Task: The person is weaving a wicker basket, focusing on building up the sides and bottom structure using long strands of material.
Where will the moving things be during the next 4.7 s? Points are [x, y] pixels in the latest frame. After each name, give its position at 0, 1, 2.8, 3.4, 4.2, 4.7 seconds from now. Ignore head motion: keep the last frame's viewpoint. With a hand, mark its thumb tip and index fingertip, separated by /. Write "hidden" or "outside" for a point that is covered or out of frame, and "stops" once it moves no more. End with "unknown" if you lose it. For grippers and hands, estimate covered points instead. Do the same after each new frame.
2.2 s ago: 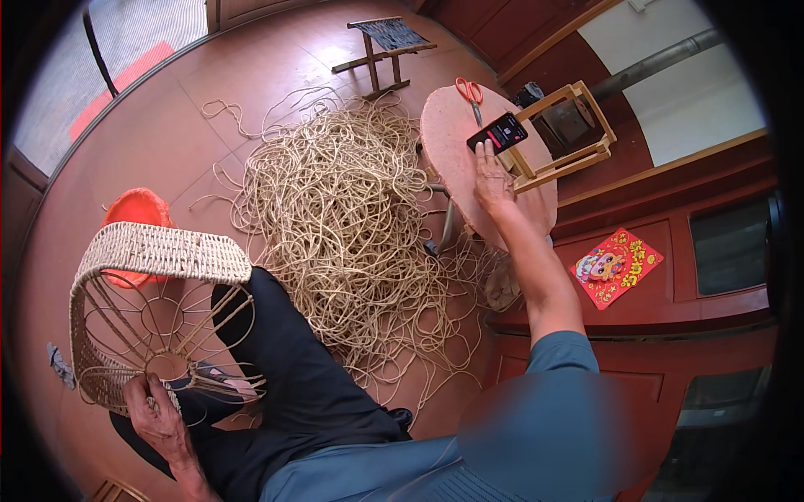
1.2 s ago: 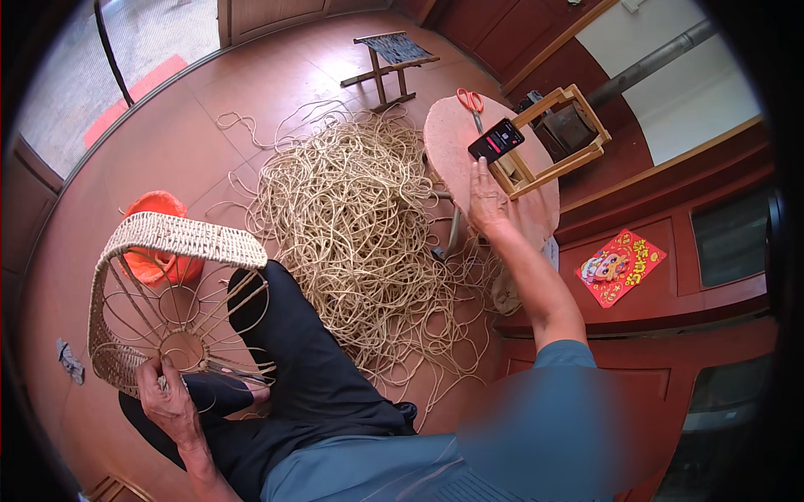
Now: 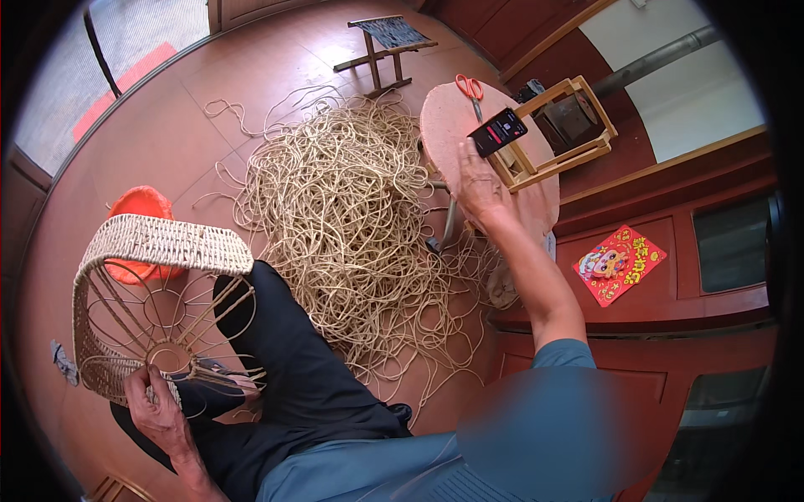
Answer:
partly woven wire-frame basket: [163, 312] [155, 307] [131, 284] [143, 324] [174, 335] [171, 327]
long wicker weaving strand: hidden hidden [57, 316] [76, 331] [150, 396] [112, 340]
right hand: [466, 176]/[464, 140] [322, 250]/[305, 238] [109, 306]/[109, 297] [135, 331]/[132, 320] [187, 340]/[166, 331] [183, 348]/[163, 326]

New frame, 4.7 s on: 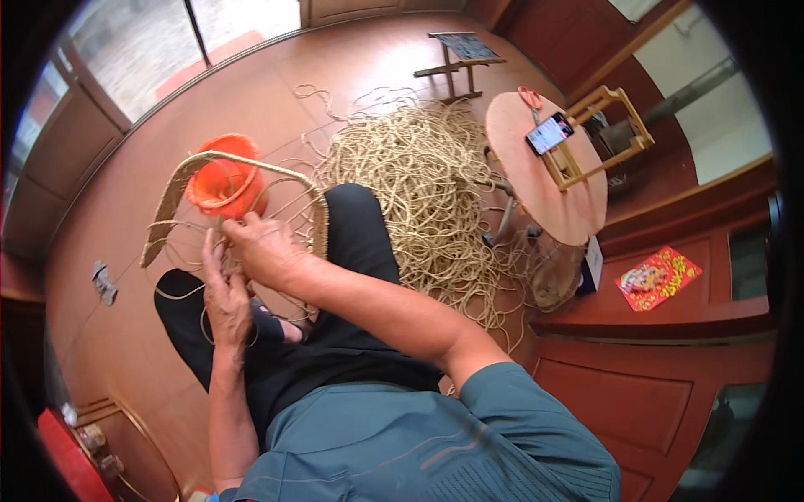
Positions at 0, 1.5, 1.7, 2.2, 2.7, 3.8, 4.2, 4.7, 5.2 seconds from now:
partly woven wire-frame basket: [241, 232] [224, 229] [223, 230] [219, 228] [213, 232] stops
long wicker weaving strand: [182, 226] [87, 182] [166, 385] [178, 258] [205, 268] [171, 237] [220, 263] [130, 316] [89, 325]
left hand: [233, 272]/[210, 233] [45, 337]/[35, 314] [193, 291]/[175, 259] [235, 248]/[209, 216] [206, 291]/[201, 270] [232, 266]/[200, 237] [220, 276]/[215, 258] [69, 359]/[51, 339] unknown
right hand: [246, 254]/[234, 229] [211, 236]/[211, 229] [214, 237]/[214, 227] [227, 238]/[229, 233] [225, 244]/[223, 228] [226, 235]/[224, 227] [233, 237]/[227, 228] [221, 242]/[224, 231] [216, 245]/[225, 239]

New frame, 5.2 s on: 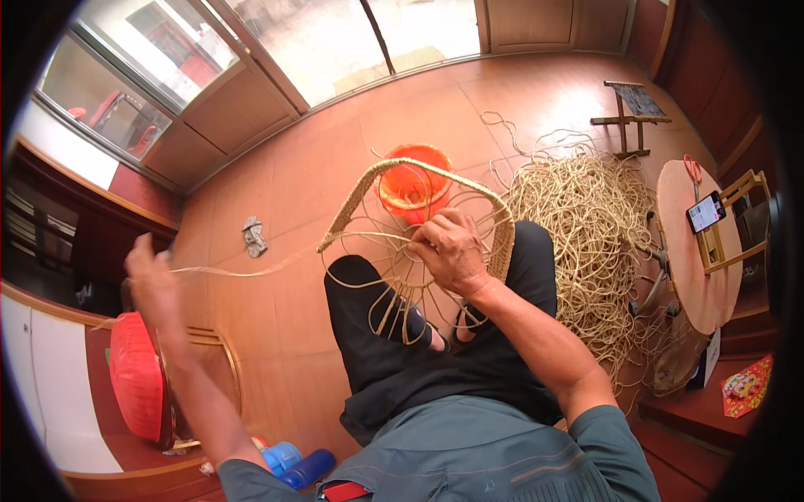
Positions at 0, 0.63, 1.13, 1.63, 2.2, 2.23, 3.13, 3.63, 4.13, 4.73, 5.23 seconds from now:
partly woven wire-frame basket: [417, 238] [417, 234] [417, 241] [424, 245] [418, 249] [418, 250] [410, 249] [397, 250] [397, 246] [435, 241] [450, 246]
long wicker weaving strand: [245, 274] [392, 260] [405, 202] [413, 208] [415, 240] [414, 242] [413, 270] [419, 270] [417, 270] hidden hidden
left hand: [157, 251]/[144, 232] [404, 236]/[395, 235] [395, 164]/[381, 165] [403, 169]/[388, 169] [401, 207]/[387, 205] [401, 210]/[386, 208] [391, 233]/[381, 229] [398, 219]/[389, 220] [382, 230]/[372, 214] [376, 262]/[388, 233] [383, 258]/[391, 237]
right hand: [413, 247]/[423, 245] [413, 247]/[425, 242] [418, 247]/[430, 243] [431, 258]/[434, 254] [440, 282]/[441, 277] [441, 279]/[443, 274] [409, 251]/[418, 241] [422, 252]/[421, 232] [423, 251]/[420, 235] [404, 255]/[414, 246] [407, 257]/[412, 238]

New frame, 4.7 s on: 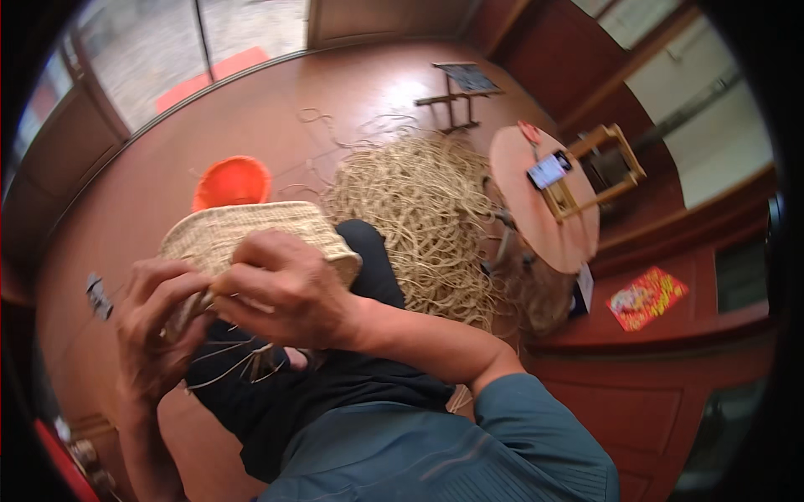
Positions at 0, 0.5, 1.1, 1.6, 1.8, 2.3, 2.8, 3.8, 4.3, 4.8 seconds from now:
partly woven wire-frame basket: [251, 276] [268, 276] [225, 288] [225, 291] [219, 293] [238, 284] [257, 276] [241, 264] [232, 279] [224, 288]
long wicker weaving strand: hidden hidden [244, 314] [248, 321] [244, 319] hidden hidden hidden [157, 293] [233, 231]
left hand: [201, 313]/[200, 281] [207, 306]/[206, 283] [203, 278]/[200, 259] [214, 285]/[222, 255] [214, 274]/[229, 235] [216, 290]/[223, 262] [201, 262]/[205, 237] [210, 237]/[212, 220] [215, 246]/[214, 250] [240, 261]/[237, 253]
right hand: [224, 300]/[229, 290] [227, 302]/[224, 283] [239, 295]/[238, 273] [244, 291]/[240, 269] [240, 284]/[238, 260] [218, 265]/[217, 251] [212, 248]/[211, 235] [211, 219]/[215, 204] [219, 195]/[222, 187] [206, 201]/[218, 190]

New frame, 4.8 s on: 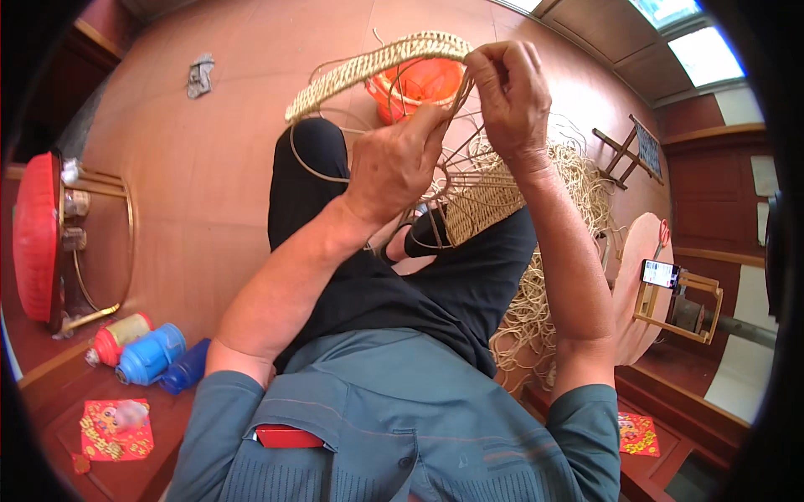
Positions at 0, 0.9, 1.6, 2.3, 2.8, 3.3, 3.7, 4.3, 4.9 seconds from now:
partly woven wire-frame basket: [408, 136] [427, 129] [430, 132] [422, 133] stops
long wicker weaving strand: [460, 98] [436, 113] [410, 174] [417, 246] [437, 180] [299, 19] [394, 142] [428, 166] [239, 92]
left hand: [444, 127]/[444, 118] [409, 159]/[418, 149] [406, 168]/[405, 157] [401, 195]/[404, 182] [428, 211]/[438, 202] unknown
right hand: [467, 54]/[480, 57] [398, 212]/[410, 162] [400, 245]/[395, 254] [452, 225]/[452, 208] [427, 158]/[430, 141] [421, 147]/[432, 140] [430, 156]/[426, 141] [442, 158]/[432, 143] [418, 144]/[425, 136]

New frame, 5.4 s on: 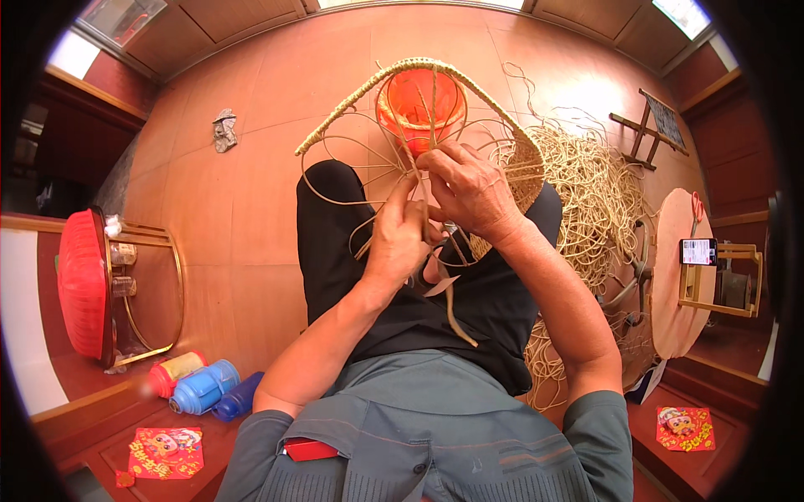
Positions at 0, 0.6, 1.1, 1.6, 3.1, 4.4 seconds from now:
long wicker weaving strand: [425, 220] [411, 162] [419, 181] [267, 71] [280, 136] [422, 122]
left hand: [420, 200]/[428, 182] [433, 184]/[443, 182] [396, 207]/[406, 235] [163, 196]/[210, 245] [173, 122]/[169, 113] [414, 72]/[404, 66]
right hand: [432, 179]/[429, 167] [436, 175]/[429, 166] [427, 184]/[426, 170] [418, 169]/[425, 163] [413, 178]/[425, 173] [422, 179]/[436, 174]

